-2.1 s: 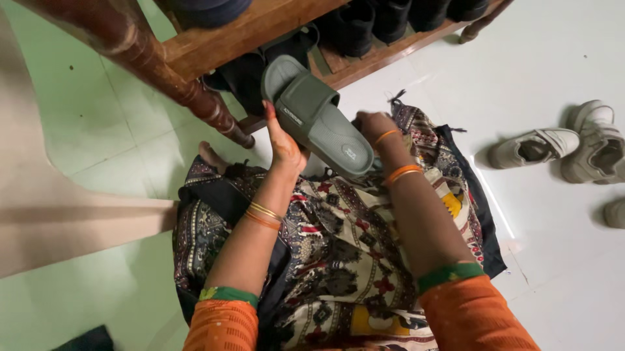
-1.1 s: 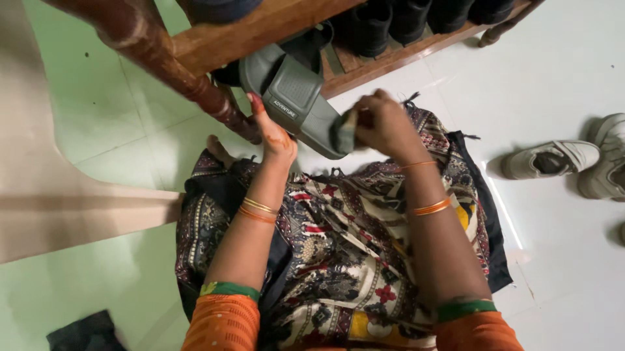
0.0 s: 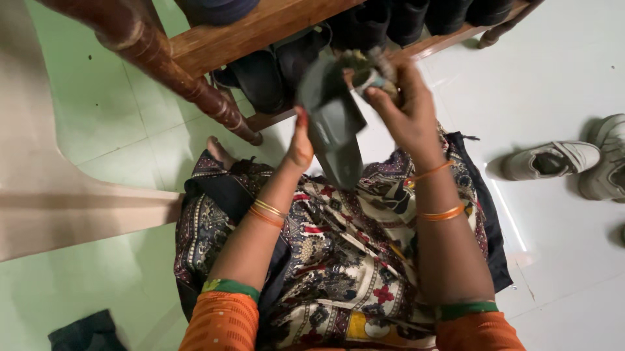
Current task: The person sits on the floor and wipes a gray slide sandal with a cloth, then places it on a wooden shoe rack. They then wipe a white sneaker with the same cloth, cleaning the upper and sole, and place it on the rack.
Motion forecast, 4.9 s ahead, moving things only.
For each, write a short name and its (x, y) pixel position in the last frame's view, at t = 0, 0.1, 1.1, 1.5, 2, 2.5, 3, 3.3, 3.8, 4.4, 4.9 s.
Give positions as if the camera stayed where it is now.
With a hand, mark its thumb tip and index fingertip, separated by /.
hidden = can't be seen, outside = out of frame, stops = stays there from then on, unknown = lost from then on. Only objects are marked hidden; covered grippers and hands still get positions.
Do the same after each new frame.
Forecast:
gray slide sandal: (332, 121) (339, 132) (352, 138) (336, 135) (312, 115) (350, 99) (379, 116) (379, 106) (354, 77) (370, 82) (365, 106)
checked cleaning cloth: (371, 76) (354, 78) (358, 75) (373, 108) (347, 101) (417, 73) (431, 79) (468, 72) (311, 97) (363, 71) (430, 68)
left hand: (298, 112)/(326, 100) (317, 120)/(340, 107) (337, 124)/(354, 110) (315, 111)/(336, 106) (266, 96)/(290, 85) (267, 100)/(276, 68) (350, 155)/(322, 112) (336, 122)/(332, 103) (316, 106)/(312, 100) (325, 106)/(327, 113) (323, 112)/(332, 114)
right hand: (366, 93)/(377, 75) (346, 101)/(355, 86) (371, 79)/(368, 75) (369, 99)/(367, 115) (347, 111)/(344, 106) (405, 93)/(399, 80) (432, 90)/(421, 92) (455, 71)/(447, 71) (315, 135)/(308, 107) (362, 105)/(359, 82) (439, 82)/(447, 45)

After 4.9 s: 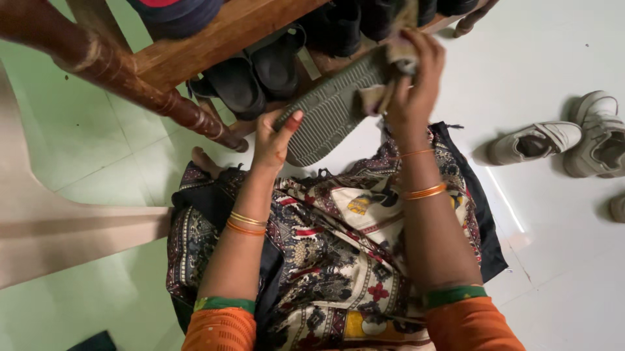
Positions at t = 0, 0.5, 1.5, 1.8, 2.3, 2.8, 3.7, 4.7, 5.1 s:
gray slide sandal: (337, 107) (309, 75) (358, 100) (339, 118) (329, 85) (320, 83) (303, 92) (349, 123) (349, 135)
checked cleaning cloth: (395, 63) (267, 106) (420, 69) (390, 78) (312, 98) (299, 120) (347, 93) (398, 79) (375, 71)
left hand: (296, 116)/(307, 117) (253, 110)/(274, 105) (282, 114)/(323, 107) (307, 124)/(341, 125) (316, 127)/(323, 109) (315, 127)/(315, 119) (304, 138)/(311, 106) (336, 140)/(334, 115) (337, 152)/(338, 132)
right hand: (406, 76)/(409, 40) (279, 145)/(265, 113) (423, 62)/(435, 43) (399, 78)/(397, 53) (317, 123)/(305, 97) (306, 133)/(296, 114) (359, 89)/(356, 79) (422, 65)/(413, 79) (381, 67)/(379, 69)

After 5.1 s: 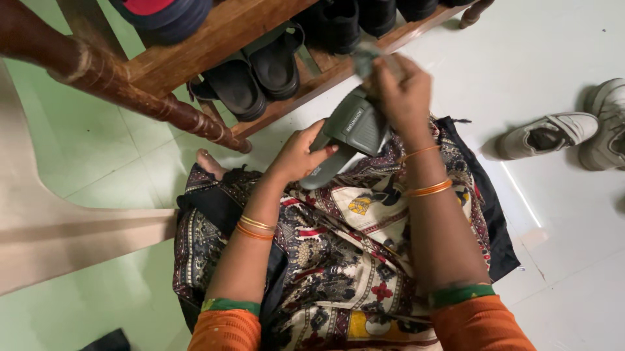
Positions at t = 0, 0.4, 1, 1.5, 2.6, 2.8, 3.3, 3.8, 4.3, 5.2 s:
gray slide sandal: (347, 132) (336, 120) (272, 79) (304, 85) (325, 105) (341, 82) (335, 96) (305, 88) (342, 114) (267, 106)
checked cleaning cloth: (372, 66) (394, 65) (282, 108) (310, 104) (333, 83) (293, 118) (398, 75) (323, 81) (382, 62) (299, 130)
left hand: (335, 150)/(336, 129) (319, 134)/(323, 110) (249, 105)/(282, 95) (289, 114)/(301, 89) (332, 127)/(321, 99) (336, 133)/(328, 102) (308, 123)/(329, 104) (292, 110)/(301, 99) (320, 130)/(338, 126) (270, 114)/(289, 100)
right hand: (378, 62)/(376, 64) (405, 64)/(403, 46) (284, 141)/(272, 104) (315, 117)/(303, 92) (329, 89)/(335, 58) (293, 124)/(287, 94) (420, 53)/(399, 52) (330, 100)/(331, 71) (388, 68)/(362, 66) (295, 179)/(293, 105)

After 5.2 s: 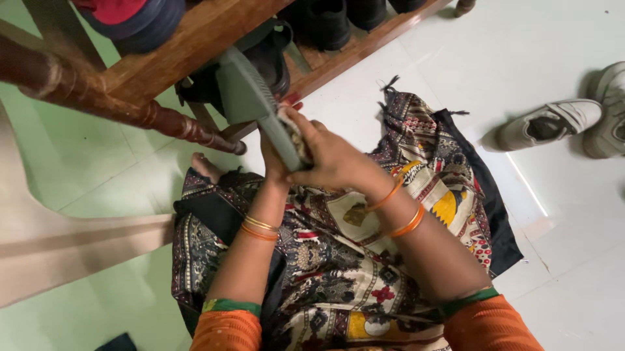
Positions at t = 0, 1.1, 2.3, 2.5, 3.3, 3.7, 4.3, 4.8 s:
gray slide sandal: (262, 107) (278, 82) (329, 128) (329, 130) (335, 119) (332, 107) (344, 119) (325, 128)
checked cleaning cloth: (294, 132) (302, 107) (329, 87) (325, 107) (338, 57) (399, 41) (376, 76) (322, 90)
left hand: (266, 115)/(284, 101) (291, 125)/(271, 104) (325, 144)/(312, 107) (319, 143)/(310, 107) (322, 132)/(315, 100) (312, 126)/(300, 93) (329, 138)/(320, 104) (323, 137)/(309, 100)
right hand: (291, 182)/(287, 106) (311, 131)/(297, 88) (344, 92)/(354, 69) (334, 98)/(342, 96) (356, 74)/(357, 62) (441, 48)/(428, 53) (387, 64)/(387, 75) (320, 108)/(318, 74)

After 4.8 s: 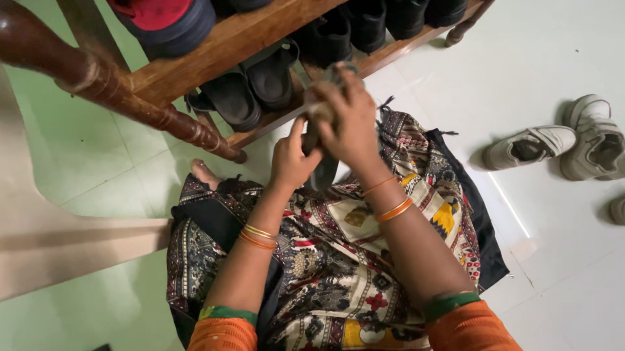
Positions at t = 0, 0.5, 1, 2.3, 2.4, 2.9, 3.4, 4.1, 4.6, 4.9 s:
gray slide sandal: (322, 137) (309, 128) (311, 117) (320, 116) (311, 111) (328, 129) (330, 132) (310, 131) (315, 120) (314, 115)
checked cleaning cloth: (322, 100) (314, 80) (325, 66) (353, 123) (351, 119) (351, 76) (351, 93) (323, 79) (342, 53) (339, 69)
left hand: (321, 145)/(307, 109) (306, 136)/(292, 102) (308, 129)/(290, 97) (309, 131)/(289, 106) (303, 124)/(283, 103) (319, 146)/(310, 111) (319, 148)/(311, 111) (309, 139)/(296, 105) (306, 134)/(292, 102) (304, 130)/(287, 99)
right hand: (320, 117)/(319, 85) (317, 109)/(308, 74) (332, 99)/(326, 66) (354, 102)/(350, 102) (353, 103)/(357, 95) (353, 93)/(357, 75) (337, 96)/(344, 100) (310, 114)/(313, 87) (339, 97)/(334, 65) (347, 86)/(349, 61)

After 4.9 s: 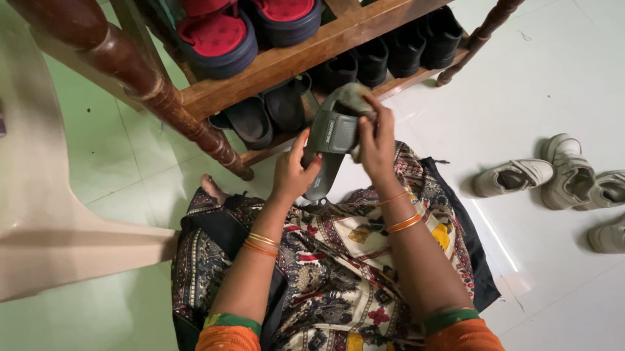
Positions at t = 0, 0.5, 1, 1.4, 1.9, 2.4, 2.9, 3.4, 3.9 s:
gray slide sandal: (332, 142) (307, 127) (352, 156) (308, 129) (297, 121) (345, 171) (306, 136) (325, 127) (391, 138)
checked cleaning cloth: (357, 103) (334, 132) (394, 103) (335, 132) (308, 142) (375, 119) (324, 120) (348, 168) (421, 212)
left hand: (321, 155)/(309, 126) (295, 140)/(286, 126) (330, 160)/(332, 141) (295, 142)/(297, 130) (285, 142)/(311, 134) (335, 165)/(353, 175) (294, 137)/(309, 126) (326, 142)/(297, 109) (345, 162)/(329, 116)
right hand: (364, 118)/(366, 98) (335, 135)/(336, 118) (410, 107)/(383, 101) (321, 147)/(331, 132) (305, 170)/(313, 141) (383, 124)/(382, 100) (321, 152)/(320, 122) (328, 190)/(344, 130) (444, 185)/(431, 144)

